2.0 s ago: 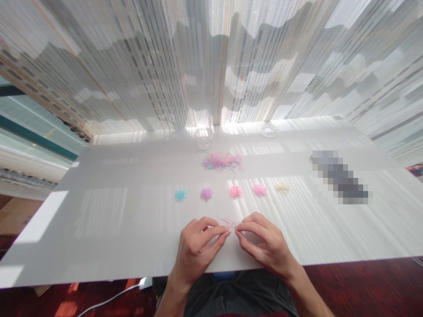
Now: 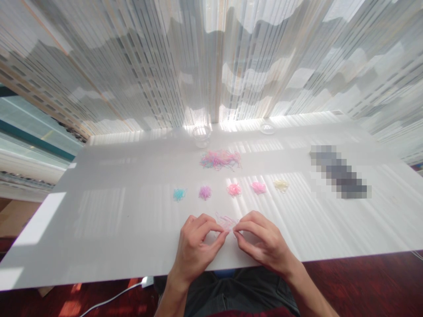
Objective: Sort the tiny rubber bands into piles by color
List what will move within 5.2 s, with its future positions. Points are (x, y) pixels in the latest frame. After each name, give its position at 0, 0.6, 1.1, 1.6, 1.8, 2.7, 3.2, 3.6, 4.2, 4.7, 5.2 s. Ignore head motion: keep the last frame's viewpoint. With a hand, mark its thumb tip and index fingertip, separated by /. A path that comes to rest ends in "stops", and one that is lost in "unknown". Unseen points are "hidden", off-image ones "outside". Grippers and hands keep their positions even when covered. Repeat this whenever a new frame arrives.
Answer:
purple rubber band: (231, 230) (229, 232) (229, 232) (229, 232) (228, 233) (230, 234) (229, 235) (214, 215) (202, 197) hidden hidden
left hand: (223, 229)/(223, 234) (224, 235)/(224, 239) (222, 235)/(228, 235) (221, 236)/(226, 236) (223, 235)/(228, 236) (222, 238)/(228, 239) (222, 238)/(225, 238) (209, 216)/(212, 218) (198, 203)/(199, 200) (224, 221)/(228, 216) (225, 222)/(228, 220)
right hand: (238, 231)/(234, 232) (237, 234)/(231, 233) (237, 234)/(231, 234) (237, 234)/(232, 233) (235, 236)/(231, 232) (237, 235)/(235, 237) (238, 236)/(237, 238) (239, 232)/(235, 228) (242, 225)/(237, 226) (238, 221)/(235, 222) (236, 221)/(236, 224)

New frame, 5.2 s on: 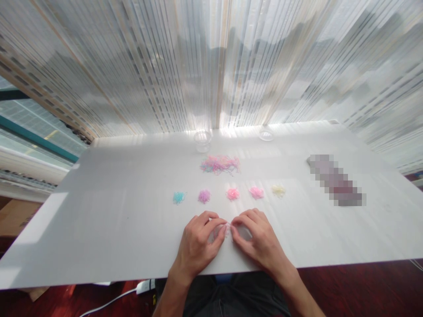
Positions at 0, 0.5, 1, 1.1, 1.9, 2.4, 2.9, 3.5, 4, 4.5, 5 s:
purple rubber band: (229, 225) (230, 225) (237, 230) (238, 230) (231, 232) stops
left hand: (223, 226)/(226, 224) (223, 227)/(227, 225) (223, 229)/(228, 225) (223, 229)/(227, 226) (225, 235)/(230, 233) stops
right hand: (234, 225)/(234, 228) (237, 224)/(235, 228) (243, 234)/(243, 236) (243, 232)/(244, 237) (236, 237)/(234, 234) (239, 234)/(237, 237) (241, 234)/(240, 236) (241, 234)/(240, 238) (241, 233)/(240, 237) (238, 235)/(236, 231) (238, 233)/(236, 234)

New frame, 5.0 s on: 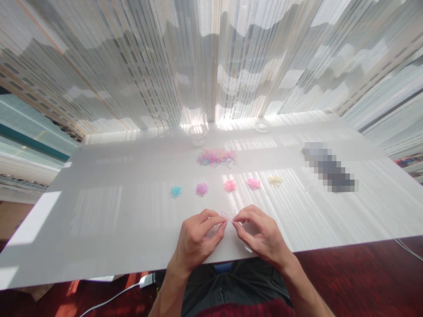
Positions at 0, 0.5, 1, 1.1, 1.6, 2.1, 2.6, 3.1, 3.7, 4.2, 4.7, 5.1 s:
purple rubber band: (230, 221) (229, 220) (230, 220) (230, 220) (198, 191) (199, 189) (199, 190) (201, 191) (200, 189) hidden hidden hidden
left hand: (223, 224)/(228, 222) (223, 223)/(228, 221) (223, 222)/(228, 220) (223, 222)/(228, 221) (194, 195)/(196, 192) (195, 194)/(197, 189) (196, 196)/(197, 191) (198, 194)/(199, 191) (195, 196)/(198, 187) (222, 221)/(224, 213) (221, 223)/(225, 216) (221, 222)/(224, 211)
right hand: (236, 223)/(234, 223) (235, 224)/(233, 221) (237, 222)/(235, 223) (238, 221)/(236, 223) (238, 218)/(233, 218) (238, 219)/(233, 221) (238, 219)/(233, 221) (238, 218)/(233, 221) (239, 218)/(234, 220) (246, 215)/(240, 213) (241, 215)/(240, 220) (236, 222)/(233, 225)

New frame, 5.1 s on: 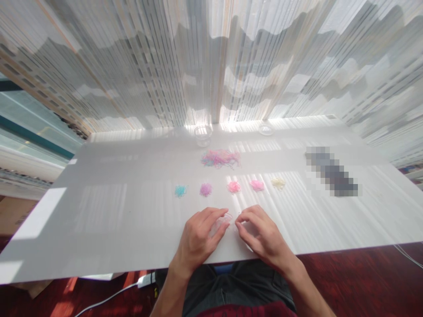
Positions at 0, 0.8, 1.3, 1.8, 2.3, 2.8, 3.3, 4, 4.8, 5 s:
purple rubber band: (235, 221) (231, 220) (232, 221) (232, 222) (231, 223) (231, 225) (232, 225) (230, 225) (231, 226) (227, 219)
left hand: (226, 223)/(229, 211) (224, 223)/(229, 221) (224, 223)/(229, 222) (225, 225)/(229, 222) (225, 224)/(228, 223) (225, 225)/(229, 224) (227, 228)/(231, 225) (225, 228)/(229, 228) (226, 227)/(229, 227) (224, 221)/(227, 221)

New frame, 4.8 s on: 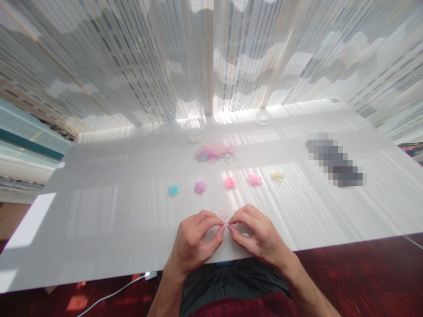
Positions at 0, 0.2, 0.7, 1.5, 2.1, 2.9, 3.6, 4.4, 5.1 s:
purple rubber band: (226, 225) (221, 219) (198, 188) (199, 188) hidden hidden hidden hidden hidden
left hand: (220, 227)/(224, 227) (218, 220)/(221, 221) (194, 189)/(195, 189) (196, 196)/(198, 188) (215, 217)/(218, 211) (218, 227)/(223, 222) (220, 226)/(223, 222) (227, 219)/(231, 216) (226, 219)/(230, 215)
right hand: (232, 225)/(229, 227) (232, 223)/(229, 224) (237, 220)/(232, 223) (236, 219)/(232, 223) (245, 216)/(237, 213) (239, 216)/(235, 214) (237, 217)/(234, 218) stops

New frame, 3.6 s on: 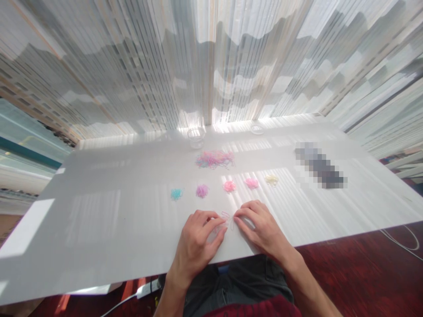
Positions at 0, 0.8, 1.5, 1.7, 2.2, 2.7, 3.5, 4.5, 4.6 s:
yellow rubber band: hidden hidden (234, 217) (237, 216) (235, 219) (233, 220) (270, 192) (279, 179) (277, 180)
left hand: (222, 226)/(225, 221) (228, 219)/(232, 217) (228, 219)/(231, 216) (226, 219)/(230, 216) (228, 222)/(233, 217) (228, 222)/(232, 221) (226, 223)/(230, 224) (225, 221)/(228, 222) (223, 220)/(226, 221)
right hand: (237, 217)/(235, 219) (242, 218)/(237, 219) (240, 217)/(236, 219) (242, 217)/(238, 219) (241, 219)/(237, 220) (239, 222)/(234, 222) (271, 195)/(270, 195) (283, 179)/(282, 181) (284, 181)/(283, 183)

